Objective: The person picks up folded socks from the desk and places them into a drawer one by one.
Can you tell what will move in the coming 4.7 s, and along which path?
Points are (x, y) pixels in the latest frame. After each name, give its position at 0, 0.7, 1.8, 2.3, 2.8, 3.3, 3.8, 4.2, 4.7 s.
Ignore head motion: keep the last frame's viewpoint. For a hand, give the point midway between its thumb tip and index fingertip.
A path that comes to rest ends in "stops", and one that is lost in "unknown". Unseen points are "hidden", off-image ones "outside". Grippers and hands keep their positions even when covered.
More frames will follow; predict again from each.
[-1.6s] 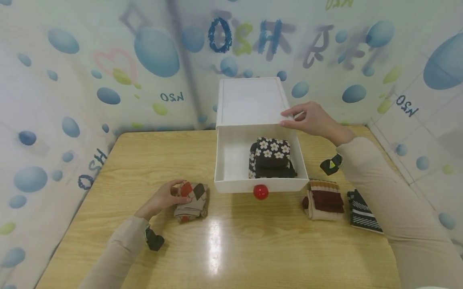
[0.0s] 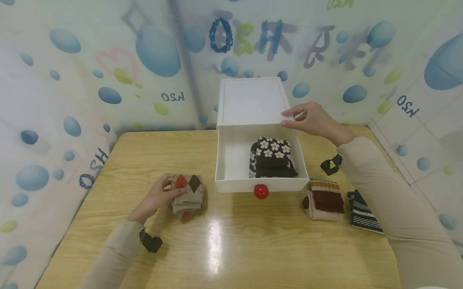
beige argyle folded socks: (187, 195) (178, 175) (186, 152) (205, 135) (247, 140) (248, 139) (246, 145) (246, 152) (243, 154)
left hand: (178, 184) (165, 166) (171, 139) (187, 119) (234, 122) (240, 121) (242, 128) (243, 137) (240, 139)

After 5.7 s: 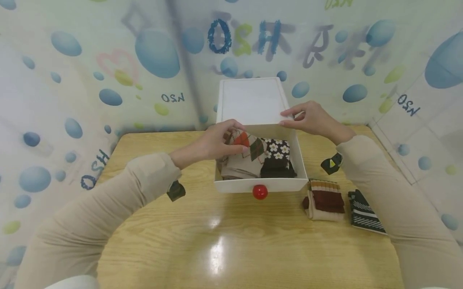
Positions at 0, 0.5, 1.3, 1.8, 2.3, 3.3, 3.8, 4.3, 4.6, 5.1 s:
left hand: (242, 141) (240, 141) (239, 146) (239, 142) (227, 144) (219, 184) (242, 202) (251, 197) (256, 197) (257, 194)

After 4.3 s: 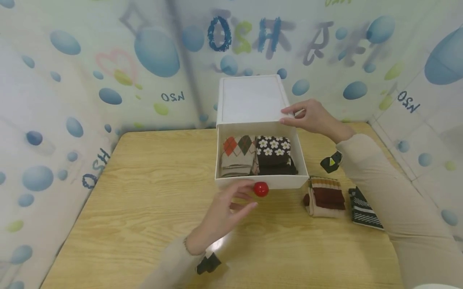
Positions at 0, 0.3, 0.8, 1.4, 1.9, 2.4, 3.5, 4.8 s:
white drawer with red knob: (261, 177) (261, 177) (262, 178) (261, 164) (259, 151) (258, 137) (256, 133) (256, 133)
left hand: (252, 195) (257, 194) (259, 192) (258, 178) (257, 163) (255, 147) (253, 137) (228, 120)

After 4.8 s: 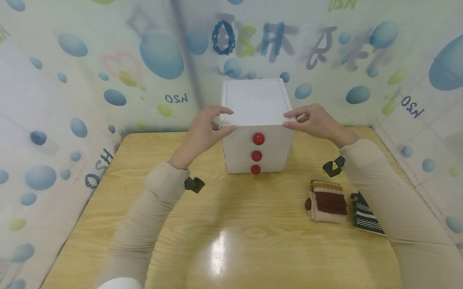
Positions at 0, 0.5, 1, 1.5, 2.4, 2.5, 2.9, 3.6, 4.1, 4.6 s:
white drawer with red knob: (258, 154) (258, 154) (258, 154) (258, 154) (258, 154) (258, 154) (258, 154) (255, 154) (256, 159) (258, 167)
right hand: (281, 121) (281, 122) (281, 121) (281, 121) (291, 132) (285, 140) (262, 157) (252, 156) (252, 165) (256, 187)

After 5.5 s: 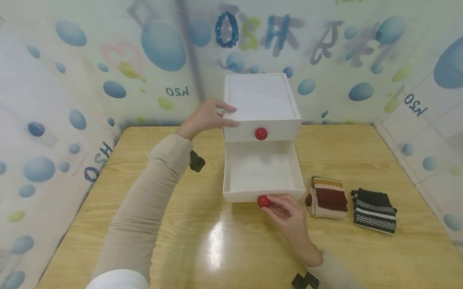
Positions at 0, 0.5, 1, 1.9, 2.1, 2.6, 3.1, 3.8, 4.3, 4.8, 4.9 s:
right hand: (262, 205) (262, 209) (289, 205) (324, 180) (323, 181) (319, 182) (317, 183) (318, 182) (321, 181) (325, 177) (326, 176)

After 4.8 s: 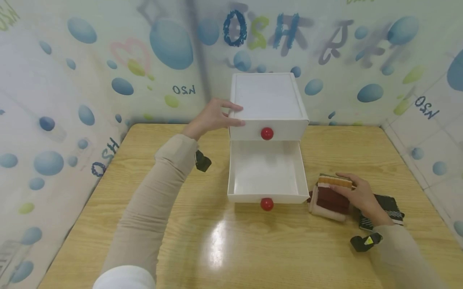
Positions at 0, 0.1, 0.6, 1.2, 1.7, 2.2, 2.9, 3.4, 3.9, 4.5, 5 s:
maroon, mustard and beige folded socks: (331, 197) (331, 196) (337, 186) (344, 165) (314, 154) (281, 165) (264, 171) stops
right hand: (331, 179) (333, 178) (336, 169) (342, 148) (307, 138) (276, 147) (260, 156) (256, 155) (256, 155) (259, 157) (263, 156)

